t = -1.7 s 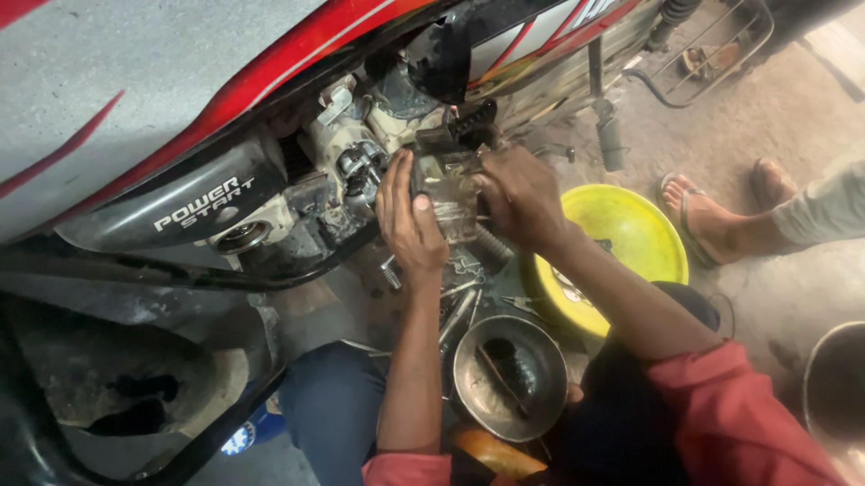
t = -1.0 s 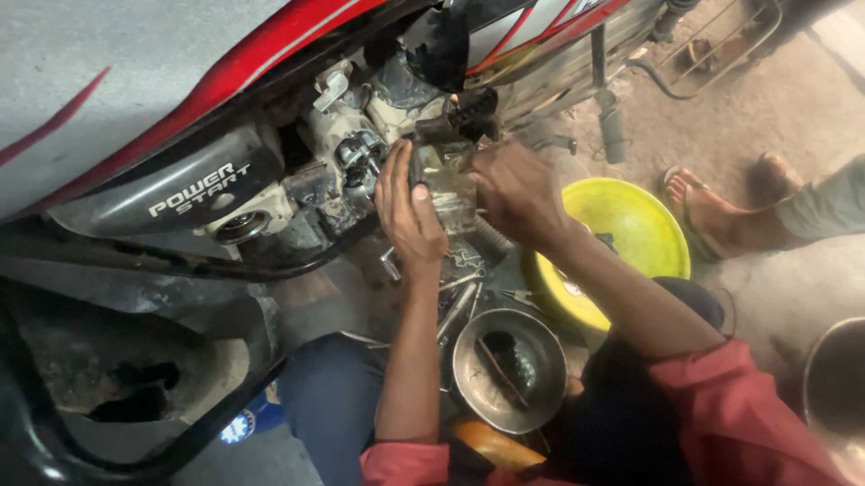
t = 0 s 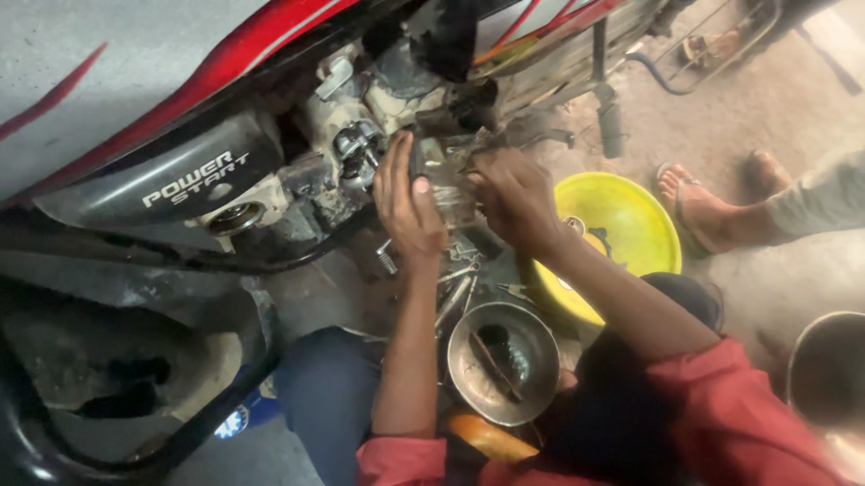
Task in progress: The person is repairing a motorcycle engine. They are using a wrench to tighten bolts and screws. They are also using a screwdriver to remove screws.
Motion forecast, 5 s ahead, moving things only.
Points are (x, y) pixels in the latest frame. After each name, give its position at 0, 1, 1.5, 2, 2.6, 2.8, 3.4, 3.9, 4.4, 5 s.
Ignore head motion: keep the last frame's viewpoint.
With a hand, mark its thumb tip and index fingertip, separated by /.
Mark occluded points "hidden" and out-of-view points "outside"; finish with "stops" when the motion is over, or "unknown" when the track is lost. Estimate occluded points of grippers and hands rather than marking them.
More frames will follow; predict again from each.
small brush with metal ferrule: (466, 173) (480, 188) (482, 194) (476, 192) (461, 189) (468, 189) (468, 181) (470, 180) (470, 172) (471, 172)
right hand: (477, 182)/(477, 165) (494, 189)/(496, 198) (490, 195)/(499, 212) (487, 195)/(495, 211) (473, 188)/(477, 197) (481, 190)/(482, 196) (477, 182)/(480, 189) (477, 179)/(476, 185) (478, 174)/(478, 177) (478, 176)/(478, 175)

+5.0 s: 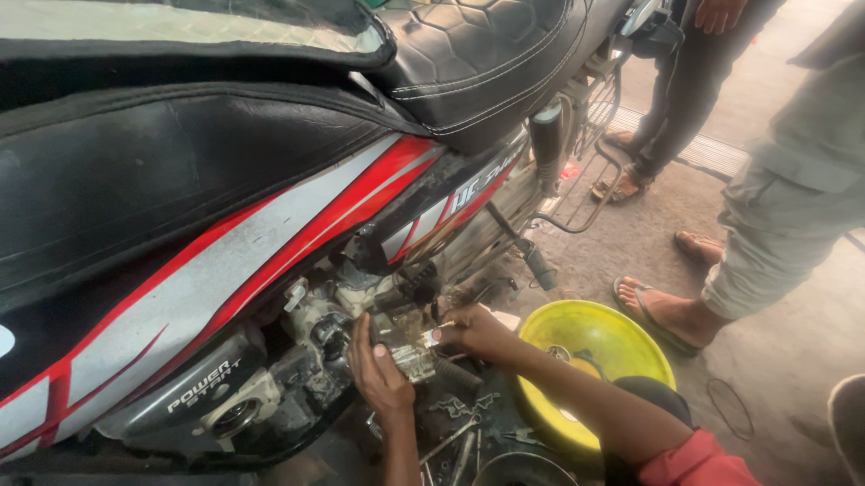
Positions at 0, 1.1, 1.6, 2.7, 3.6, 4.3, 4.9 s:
small brush with metal ferrule: (431, 336) (436, 347) (414, 362) (425, 359) (435, 357) (434, 360) (420, 349)
left hand: (377, 344)/(364, 313) (378, 351)/(368, 321) (379, 353)/(367, 323) (358, 367)/(367, 329) (359, 361)/(368, 329) (362, 364)/(366, 334) (359, 357)/(364, 327)
right hand: (437, 338)/(439, 337) (439, 344)/(449, 352) (422, 357)/(429, 360) (434, 354)/(446, 360) (444, 353)/(453, 358) (441, 362)/(444, 361) (423, 350)/(434, 351)

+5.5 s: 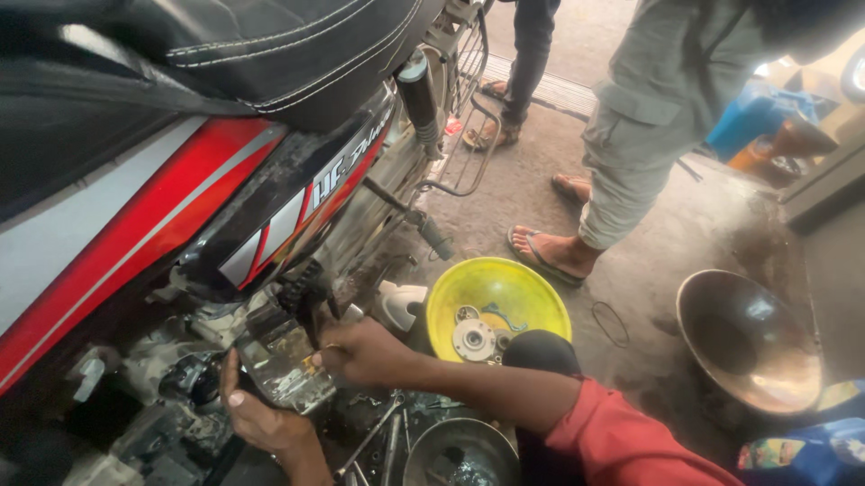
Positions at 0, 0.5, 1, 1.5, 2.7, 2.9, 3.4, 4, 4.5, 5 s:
small brush with metal ferrule: (312, 362) (319, 356) (314, 365) (334, 354) (331, 348) (334, 355) (329, 360) (329, 353) (336, 357) (337, 362)
right hand: (316, 360)/(334, 357) (328, 352)/(340, 350) (322, 362)/(332, 358) (338, 351)/(349, 353) (344, 346)/(345, 339) (346, 352)/(345, 347) (339, 359)/(338, 356) (336, 349)/(332, 344) (337, 346)/(335, 338) (342, 349)/(339, 350)

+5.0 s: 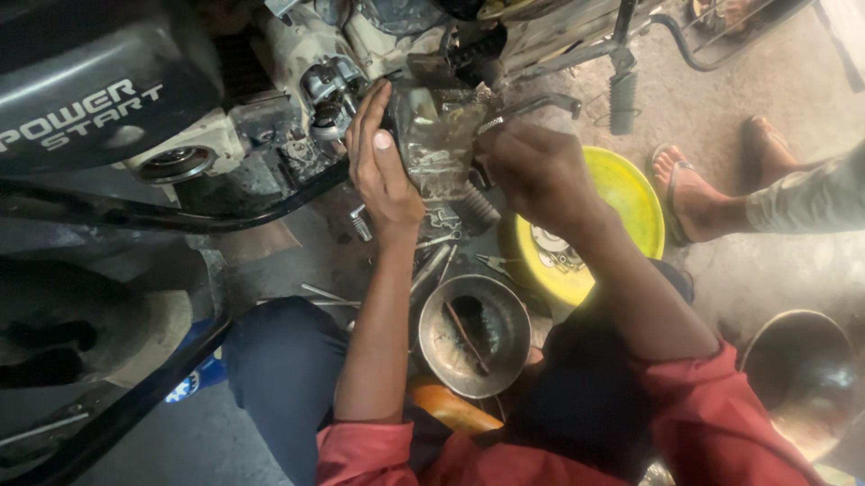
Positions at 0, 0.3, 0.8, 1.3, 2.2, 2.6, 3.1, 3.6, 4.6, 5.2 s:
small brush with metal ferrule: (478, 165) (481, 160) (480, 162) (475, 144) (481, 152) (473, 180) (471, 187) (470, 194) (433, 187) (448, 179)
right hand: (491, 155)/(491, 154) (497, 154)/(487, 150) (495, 156)/(490, 158) (492, 144)/(480, 137) (487, 152)/(487, 152) (486, 175)/(479, 175) (485, 187)/(480, 186) (481, 183)/(480, 177) (452, 197)/(442, 193) (457, 190)/(451, 181)

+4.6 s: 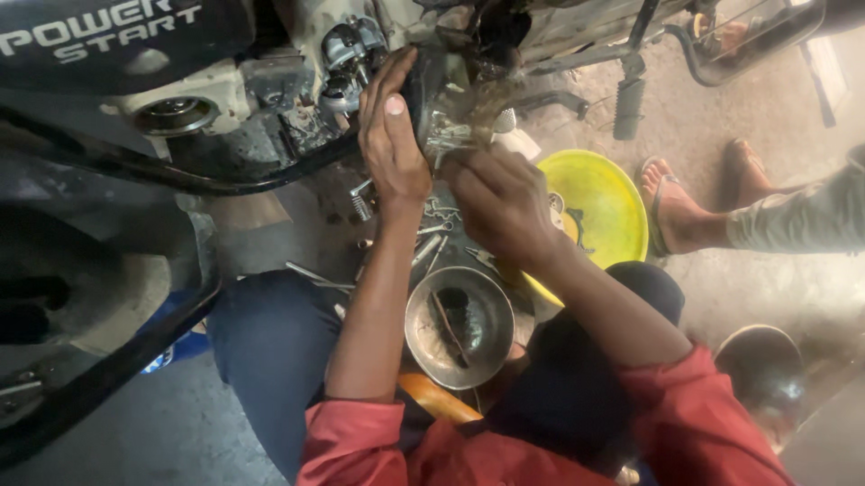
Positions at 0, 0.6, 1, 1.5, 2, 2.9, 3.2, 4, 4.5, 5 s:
small brush with metal ferrule: (443, 167) (461, 160) (462, 159) (464, 147) (466, 136) (463, 131) (459, 131) (477, 127) (473, 128) hidden
left hand: (390, 98)/(410, 54) (392, 98)/(412, 54) (393, 96)/(410, 52) (389, 95)/(408, 58) (384, 79)/(402, 42) (384, 78)/(400, 40) (384, 77)/(399, 41) (381, 77)/(394, 43) (383, 76)/(396, 42) (384, 87)/(396, 55)
right hand: (461, 180)/(453, 174) (468, 172)/(464, 162) (477, 176)/(474, 168) (476, 177)/(480, 167) (474, 146)/(476, 140) (466, 140)/(469, 136) (465, 143)/(467, 138) (478, 162)/(481, 144) (473, 161)/(475, 151) (484, 186)/(476, 161)

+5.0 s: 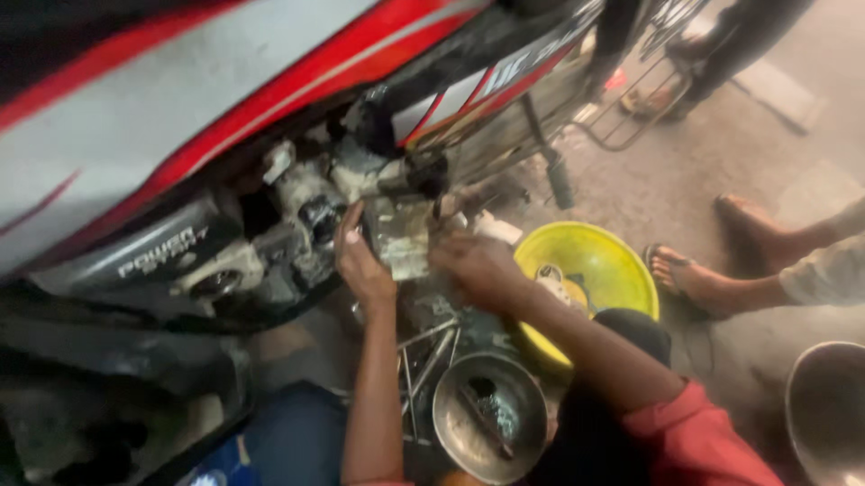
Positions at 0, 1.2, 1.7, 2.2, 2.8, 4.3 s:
small brush with metal ferrule: hidden (447, 231) (449, 235) (434, 228) (432, 232) (426, 216)
right hand: (453, 278)/(439, 261) (445, 212)/(452, 206) (445, 213)/(453, 213) (435, 238)/(432, 239) (442, 248)/(437, 243) (434, 232)/(434, 232)

